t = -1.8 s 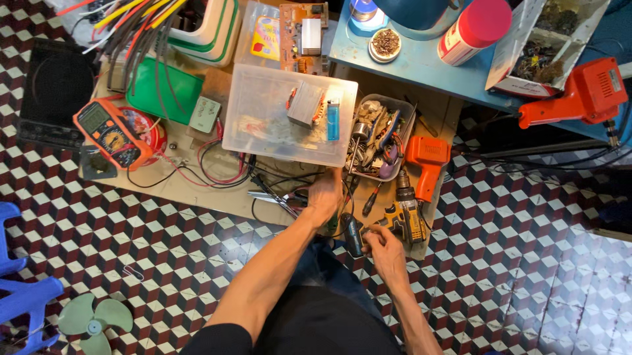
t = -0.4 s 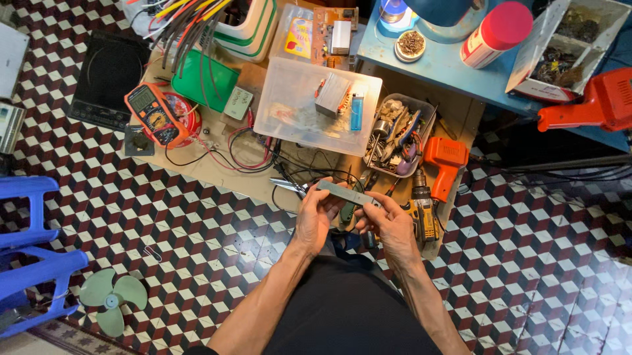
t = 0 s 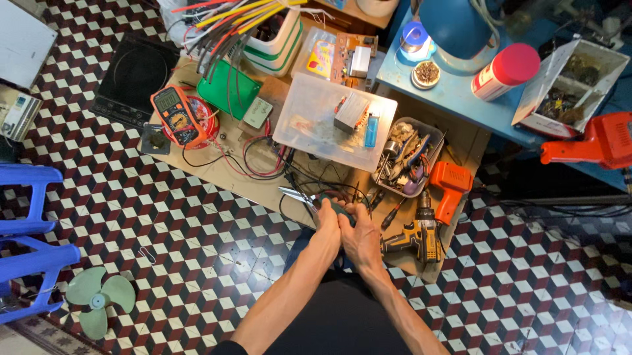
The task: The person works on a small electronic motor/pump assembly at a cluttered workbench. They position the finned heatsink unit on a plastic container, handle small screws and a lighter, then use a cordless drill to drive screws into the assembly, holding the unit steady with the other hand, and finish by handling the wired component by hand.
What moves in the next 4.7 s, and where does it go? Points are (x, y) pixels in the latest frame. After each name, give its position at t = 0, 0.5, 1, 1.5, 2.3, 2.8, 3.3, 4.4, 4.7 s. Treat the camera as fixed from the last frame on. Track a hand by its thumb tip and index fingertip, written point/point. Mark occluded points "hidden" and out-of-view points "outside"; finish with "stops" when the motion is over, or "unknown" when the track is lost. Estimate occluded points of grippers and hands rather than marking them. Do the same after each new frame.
teal drill bit case: (340, 209) (295, 178) (283, 126) (309, 131) (303, 138) (304, 143) (294, 144) (305, 160) (305, 162)
small teal case cap: (355, 208) (324, 192) (327, 137) stops
left hand: (321, 184)/(337, 185) (290, 169)/(297, 167) (279, 113)/(293, 121) (310, 127)/(314, 126) (304, 132)/(310, 137) (306, 138)/(307, 137) (294, 139)/(299, 140) (312, 162)/(314, 160) (308, 161)/(312, 161)
right hand: (342, 216)/(348, 211) (322, 194)/(320, 187) (327, 140)/(333, 134) (338, 145)/(326, 140) (339, 150)/(333, 149) (340, 158)/(333, 154) (329, 162)/(332, 155) (330, 161)/(330, 157) (328, 162)/(324, 159)

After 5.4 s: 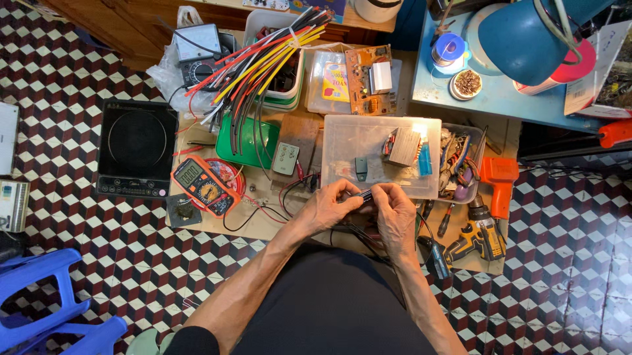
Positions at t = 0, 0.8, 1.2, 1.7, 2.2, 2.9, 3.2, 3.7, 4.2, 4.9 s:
teal drill bit case: (354, 198) (353, 201) (339, 199) (335, 175) (328, 169) (350, 181) (361, 182) (361, 187) (362, 188) (357, 197)
small teal case cap: (360, 167) (360, 167) (360, 167) (360, 167) (359, 164) (377, 178) (386, 182) (384, 186) (385, 185) (379, 194)
left hand: (360, 200)/(357, 195) (358, 203)/(351, 200) (344, 197)/(349, 174) (344, 180)/(350, 160) (339, 164)/(344, 155) (363, 181)/(365, 182) (368, 189)/(372, 181) (365, 194)/(372, 187) (364, 197)/(374, 189) (361, 204)/(369, 203)
right hand: (377, 189)/(371, 191) (375, 189)/(372, 191) (403, 184)/(402, 182) (357, 178)/(376, 162) (363, 180)/(372, 167) (389, 184)/(383, 181) (398, 183)/(393, 181) (401, 187)/(394, 182) (401, 185)/(394, 181) (394, 195)/(390, 189)

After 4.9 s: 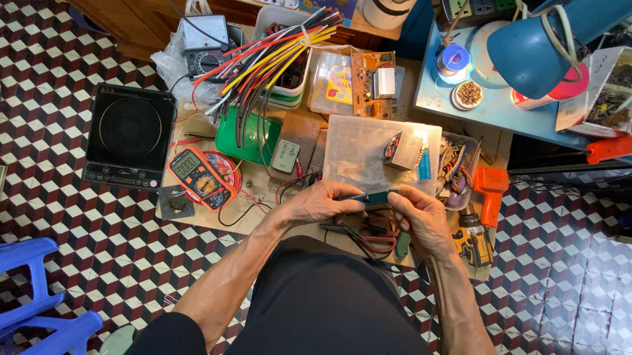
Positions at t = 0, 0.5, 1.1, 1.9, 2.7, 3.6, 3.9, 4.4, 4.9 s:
teal drill bit case: (357, 199) (356, 200) (300, 129) stops
small teal case cap: (379, 197) (371, 199) (311, 123) (323, 130) stops
yellow and black cordless drill: (472, 243) (472, 243) (472, 243) (472, 243) (460, 245) (505, 328) (538, 322) (500, 308) (482, 306)
thick black drill bit: hidden hidden hidden (499, 211) hidden (497, 235) (531, 221) (490, 196) (480, 196)
left hand: (362, 207)/(368, 206) (365, 209)/(371, 200) (304, 129)/(308, 119) (423, 257)/(424, 243) (339, 168)/(337, 155) (371, 183)/(365, 168) (540, 254)/(527, 229) (537, 206)/(531, 197) (518, 214)/(509, 209)
right hand: (393, 199)/(389, 194) (381, 200)/(375, 198) (409, 224)/(404, 218) (434, 269)/(437, 254) (431, 239)/(433, 244) (484, 316)/(481, 314) (523, 309)/(518, 297) (462, 290)/(477, 276) (452, 284)/(474, 273)

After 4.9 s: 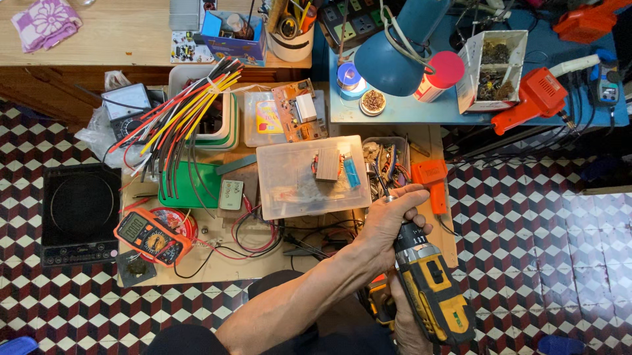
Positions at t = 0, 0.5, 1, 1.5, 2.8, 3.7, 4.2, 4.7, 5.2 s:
yellow and black cordless drill: (428, 288) (407, 283) (406, 275) (400, 270) (408, 263) (427, 264) (418, 254) (423, 264) (421, 269)
thick black drill bit: (383, 185) (312, 160) (312, 171) (312, 182) stops
thin silver drill bit: hidden hidden hidden hidden (323, 179) hidden hidden (378, 166) (379, 170)
left hand: (424, 193)/(421, 190) (308, 165)/(326, 169) (307, 170)/(294, 161) (299, 177)/(289, 173) (307, 186)/(318, 181) (361, 179)/(365, 182) (366, 176)/(374, 181) (375, 169)/(386, 175) (377, 171)/(387, 177)
right hand: (400, 274)/(416, 258) (387, 271)/(399, 256) (384, 272)/(394, 258) (383, 274)/(391, 260) (382, 268)/(384, 256) (400, 265)/(401, 244) (395, 257)/(398, 237) (390, 261)/(395, 248) (389, 265)/(397, 253)

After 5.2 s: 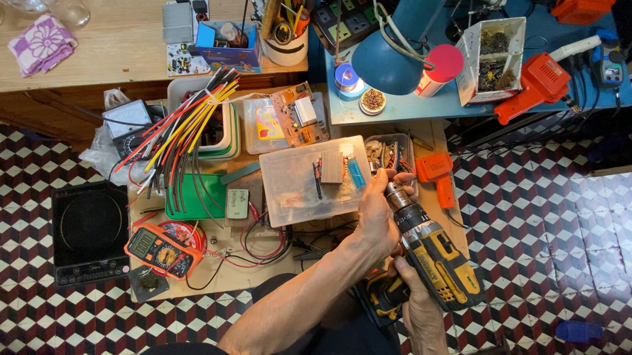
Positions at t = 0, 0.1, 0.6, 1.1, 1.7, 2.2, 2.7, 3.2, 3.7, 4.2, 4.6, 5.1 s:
yellow and black cordless drill: (432, 264) (432, 265) (434, 274) (433, 278) (411, 295) (402, 304) (462, 296) (459, 282) (442, 251) (429, 239) (427, 239) (424, 242)
thin silver drill bit: (382, 168) (382, 169) hidden hidden (394, 199) (383, 208) (413, 205) (399, 191) (375, 173) (361, 172) (357, 178) (356, 179)
finned heatsink assembly: (332, 168) (332, 168) (332, 168) (332, 168) (332, 168) (332, 168) (332, 168) (338, 173) (322, 177) (326, 177) (323, 180) (331, 181)
left hand: (380, 169)/(391, 173) (380, 171)/(391, 175) (384, 174)/(396, 178) (386, 178)/(399, 182) (423, 218)/(424, 227) (417, 232)/(405, 245) (400, 215)/(398, 206) (342, 194)/(343, 147) (327, 193)/(317, 162) (341, 185)/(313, 167) (332, 187)/(312, 165) (343, 191)/(316, 165)
right hand: (399, 262)/(407, 250) (401, 264)/(410, 251) (402, 269)/(409, 261) (402, 274)/(408, 265) (406, 284)/(425, 264) (404, 292)/(427, 269) (414, 298)/(434, 271) (417, 294)/(425, 274) (414, 270)/(409, 257) (409, 262)/(402, 247) (407, 261)/(400, 248) (404, 264)/(398, 253)

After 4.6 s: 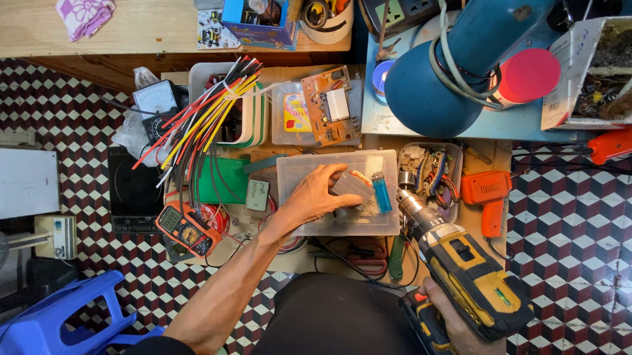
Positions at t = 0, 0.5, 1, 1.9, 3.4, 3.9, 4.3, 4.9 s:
yellow and black cordless drill: (464, 276) (460, 278) (472, 276) (474, 274) (468, 283) (482, 294) (467, 285) (443, 258)
thin silver drill bit: (394, 185) (394, 186) (399, 181) (400, 181) (383, 189) (401, 192) (384, 185) (370, 178)
finned heatsink assembly: (353, 187) (361, 190) (359, 187) (347, 169) (349, 180) (351, 187) (354, 188) (350, 179)
left hand: (359, 201)/(343, 165) (372, 206)/(347, 168) (374, 203)/(344, 164) (338, 167)/(338, 170) (365, 197)/(337, 162) (362, 203)/(347, 173) (361, 192)/(351, 175) (359, 183)/(352, 170)
right hand: (433, 294)/(429, 279) (430, 297)/(425, 282) (439, 293)/(434, 283) (439, 281)/(440, 273) (443, 290)/(437, 281) (439, 293)/(433, 281) (434, 292)/(426, 281) (414, 271)/(416, 261)

